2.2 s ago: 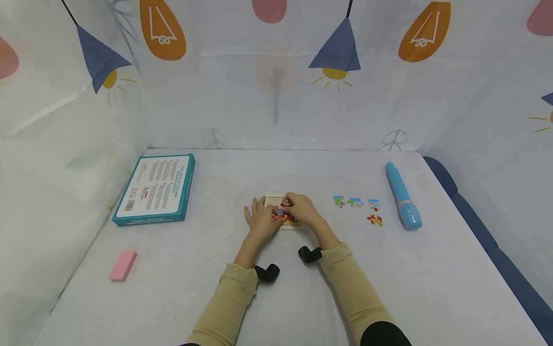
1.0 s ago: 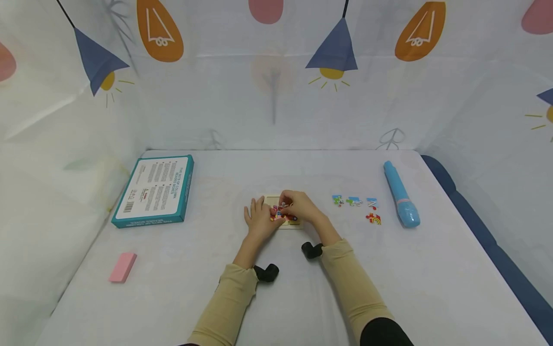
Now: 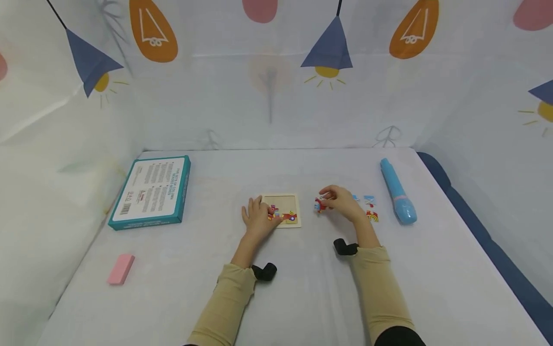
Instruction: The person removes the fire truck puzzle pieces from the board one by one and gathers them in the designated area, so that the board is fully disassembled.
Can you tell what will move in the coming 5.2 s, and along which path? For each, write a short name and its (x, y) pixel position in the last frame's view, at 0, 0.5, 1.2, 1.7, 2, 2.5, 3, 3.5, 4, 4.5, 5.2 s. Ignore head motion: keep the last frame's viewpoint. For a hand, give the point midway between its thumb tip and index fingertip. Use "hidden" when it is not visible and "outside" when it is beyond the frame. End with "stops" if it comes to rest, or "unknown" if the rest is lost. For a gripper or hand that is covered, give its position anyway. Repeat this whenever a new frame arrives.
red, white and blue puzzle piece: (320, 205) (356, 212) stops
red and white puzzle piece: (273, 210) (273, 210) (273, 210) (273, 210) (273, 210) (272, 213) (273, 209) (274, 204) (300, 196) (340, 210) hidden
left hand: (277, 219) (277, 219) (272, 212) (270, 210) (269, 211) (269, 211) (267, 210) (266, 211) (266, 211) (266, 210) (271, 207)
right hand: (322, 199) (359, 208) (347, 203) (287, 205) (273, 210) (272, 214) (270, 213) (272, 207) (299, 197) (345, 210) (333, 204)

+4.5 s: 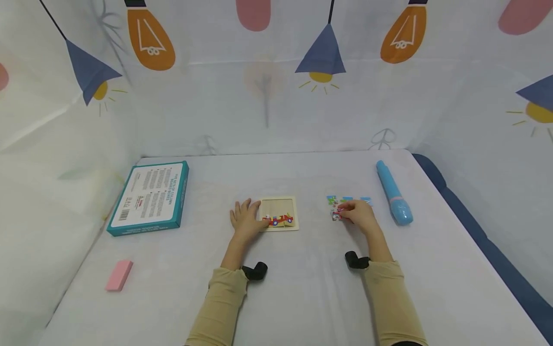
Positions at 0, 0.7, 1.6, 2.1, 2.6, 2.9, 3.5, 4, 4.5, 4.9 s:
red and yellow corner puzzle piece with wheel: (289, 220) (289, 220) (290, 217) (324, 217) (369, 230) (375, 231) stops
right hand: (342, 212) (330, 207) (289, 218) (325, 215) (375, 227) (380, 231) (358, 213) (301, 211) (281, 224) (281, 225)

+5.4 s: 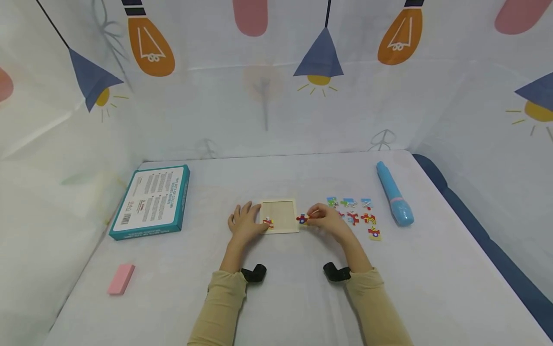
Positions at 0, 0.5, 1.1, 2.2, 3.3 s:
red edge puzzle piece with blue wheel: (302, 219) (350, 232) (353, 234) (359, 234) (359, 234)
red and yellow corner puzzle piece: (268, 223) (268, 223) (268, 223) (268, 223) (322, 233)
right hand: (309, 220) (358, 233) (362, 233) (277, 218) (324, 230)

